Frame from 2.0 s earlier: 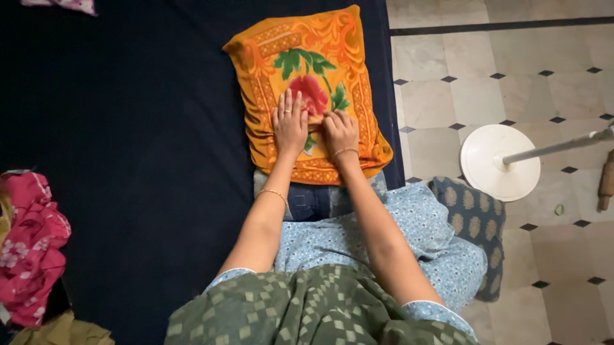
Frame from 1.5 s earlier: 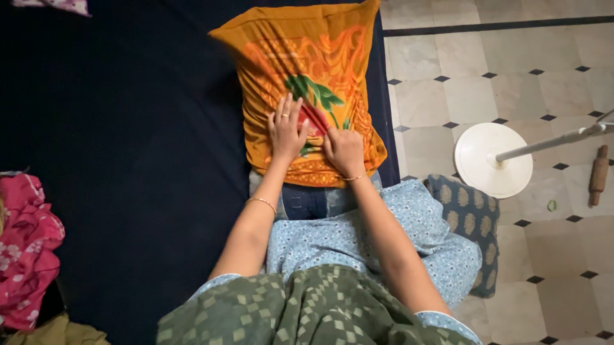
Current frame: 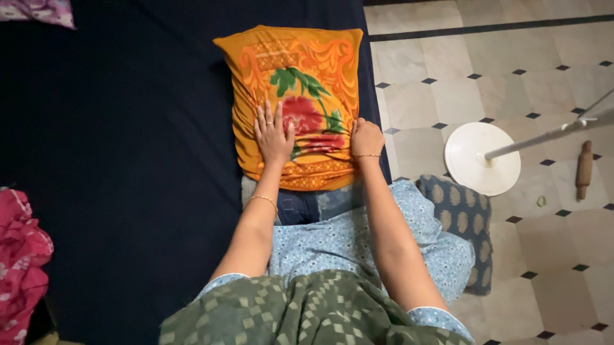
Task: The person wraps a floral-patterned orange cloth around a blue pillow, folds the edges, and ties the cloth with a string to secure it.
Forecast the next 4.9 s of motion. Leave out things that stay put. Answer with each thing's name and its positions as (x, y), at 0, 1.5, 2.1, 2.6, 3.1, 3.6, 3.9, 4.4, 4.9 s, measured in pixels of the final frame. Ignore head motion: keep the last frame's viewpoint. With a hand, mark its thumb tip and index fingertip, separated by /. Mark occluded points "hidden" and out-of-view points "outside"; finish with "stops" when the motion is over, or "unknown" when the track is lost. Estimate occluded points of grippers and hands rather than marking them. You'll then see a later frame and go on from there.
orange floral pillowcase: (296, 105) (303, 96) (303, 90) (303, 78) (265, 66) stops
blue patterned pillow: (307, 203) (308, 195) (291, 189) (285, 172) (265, 159) (267, 161) (265, 158) (266, 161) (267, 163)
left hand: (292, 125)/(279, 103) (241, 90)/(243, 91) (239, 118)/(239, 123) (250, 90)/(239, 88) (216, 99)/(197, 99) (260, 103)/(246, 78) (271, 109)/(265, 84) (272, 111)/(253, 80) (261, 108)/(257, 87)
right hand: (354, 122)/(360, 128) (307, 133)/(304, 107) (302, 123)/(303, 99) (293, 111)/(299, 83) (274, 127)/(271, 95) (273, 132)/(275, 99) (272, 130)/(273, 98) (273, 131)/(274, 100) (282, 122)/(277, 101)

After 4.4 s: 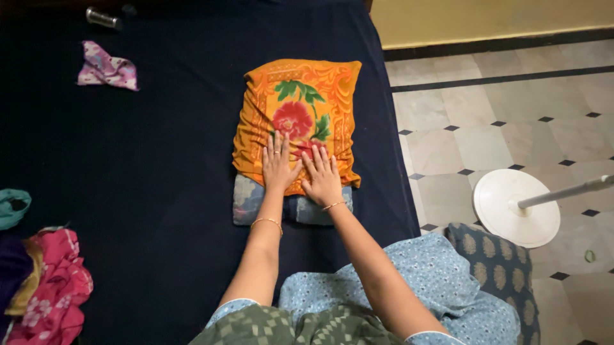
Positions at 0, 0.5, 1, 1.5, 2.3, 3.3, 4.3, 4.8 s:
left hand: (301, 161)/(285, 134) (291, 159)/(289, 140) (294, 164)/(290, 166) (307, 185)/(300, 154) (306, 184)/(296, 161) (242, 158)/(236, 163) (301, 198)/(290, 164) (300, 192)/(290, 163)
right hand: (302, 181)/(305, 152) (310, 172)/(307, 153) (304, 182)/(311, 158) (310, 177)/(314, 176) (302, 178)/(318, 150) (303, 179)/(317, 151) (305, 204)/(311, 171) (322, 191)/(313, 179)

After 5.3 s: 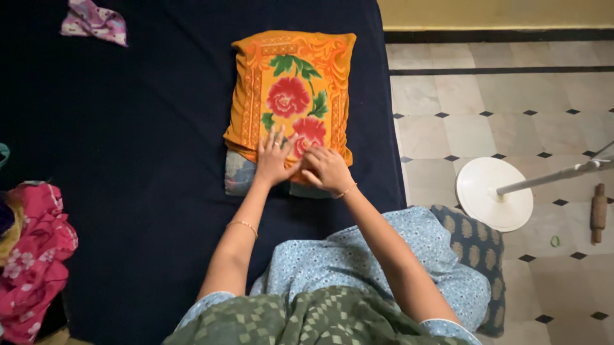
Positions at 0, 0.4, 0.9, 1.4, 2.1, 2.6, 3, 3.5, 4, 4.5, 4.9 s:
left hand: (301, 162)/(296, 135) (304, 176)/(298, 140) (303, 170)/(297, 140) (300, 166)/(297, 140) (299, 164)/(295, 139) (300, 165)/(297, 139) (299, 166)/(295, 140) (299, 165)/(292, 144) (282, 182)/(282, 154) (251, 140)/(253, 135) (219, 175)/(222, 157)
right hand: (305, 173)/(307, 156) (305, 156)/(317, 131) (307, 153)/(317, 131) (307, 153)/(323, 127) (306, 153)/(322, 128) (307, 154)/(324, 129) (305, 154)/(321, 130) (295, 170)/(301, 141) (288, 176)/(292, 149) (287, 183)/(292, 149) (290, 185)/(293, 150)

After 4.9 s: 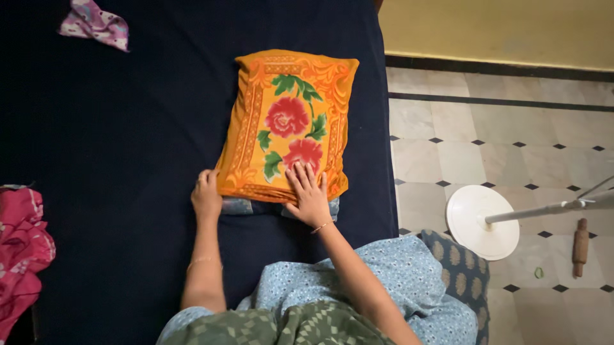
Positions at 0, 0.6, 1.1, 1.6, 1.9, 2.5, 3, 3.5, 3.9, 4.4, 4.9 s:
orange floral pillowcase: (289, 127) (288, 125) (287, 127) (289, 131) (285, 132) (306, 78) (303, 109) (302, 110) (297, 113) (298, 108) (298, 116)
blue patterned pillow: (271, 208) (271, 210) (275, 213) (285, 218) (283, 218) (312, 178) (308, 195) (304, 201) (297, 204) (299, 202) (296, 207)
left hand: (211, 188)/(216, 170) (215, 196)/(214, 184) (221, 198)/(221, 188) (285, 177)/(266, 148) (291, 170)/(267, 147) (238, 128)/(248, 122) (284, 164)/(280, 151) (266, 171)/(269, 172) (267, 195)/(259, 192) (285, 163)/(286, 147) (261, 197)/(267, 184)
right hand: (283, 204)/(289, 170) (290, 207)/(292, 171) (330, 201)/(327, 197) (318, 174)/(343, 154) (313, 163)/(326, 141) (241, 164)/(227, 122) (290, 202)/(290, 166) (286, 207)/(295, 180) (289, 206)/(297, 180) (307, 178)/(311, 157) (328, 188)/(326, 185)

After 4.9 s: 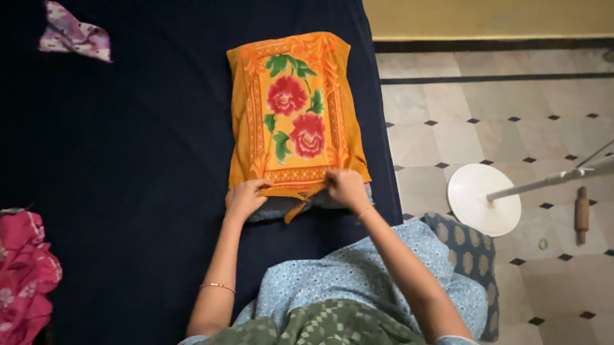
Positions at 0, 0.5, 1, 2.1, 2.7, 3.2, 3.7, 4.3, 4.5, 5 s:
orange floral pillowcase: (294, 113) (297, 125) (297, 116) (280, 118) (281, 119) (284, 126) (281, 118) (279, 125) stops
blue patterned pillow: (299, 205) (297, 207) (295, 208) (295, 204) (316, 198) (300, 204) (283, 210) (276, 218) (281, 212) (286, 215)
left hand: (264, 198)/(269, 185) (273, 224)/(279, 216) (271, 212)/(246, 178) (245, 230)/(236, 225) (293, 191)/(295, 183) (300, 215)/(300, 213) (249, 187)/(227, 176) (236, 237)/(227, 245) (236, 207)/(229, 212) (288, 163)/(274, 141)
right hand: (330, 183)/(327, 180) (331, 205)/(334, 205) (339, 209)/(346, 158) (346, 179)/(352, 172) (335, 177)/(337, 176) (337, 201)/(340, 194) (345, 184)/(348, 174) (356, 194)/(356, 197) (358, 187)/(359, 187) (301, 177)/(311, 147)

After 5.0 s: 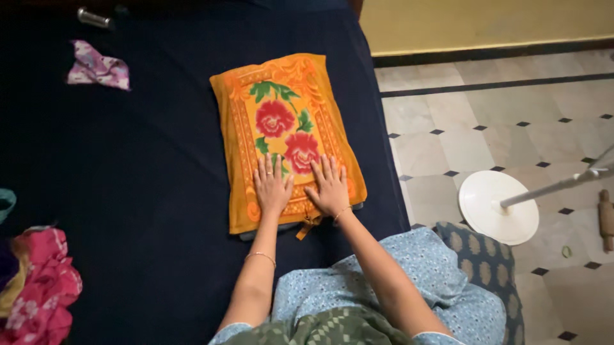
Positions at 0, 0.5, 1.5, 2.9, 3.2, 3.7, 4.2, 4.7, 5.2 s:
orange floral pillowcase: (285, 139) (285, 139) (283, 135) (279, 129) (282, 127) (277, 119) (289, 138) (288, 142) (278, 123)
blue patterned pillow: (291, 226) (291, 226) (294, 222) (315, 160) (314, 170) (301, 151) (323, 207) (308, 218) (309, 159)
left hand: (292, 176)/(277, 155) (291, 177)/(277, 155) (299, 194)/(283, 162) (280, 166)/(284, 143) (285, 170)/(292, 151) (274, 154)/(277, 139) (315, 189)/(312, 184) (324, 218)/(325, 202) (293, 164)/(303, 150)
right hand: (304, 188)/(313, 159) (312, 206)/(319, 180) (312, 221)/(307, 215) (320, 215)/(324, 209) (308, 213)/(318, 192) (313, 190)/(311, 196) (323, 210)/(322, 212) (328, 213)/(323, 212) (324, 167)/(320, 171)

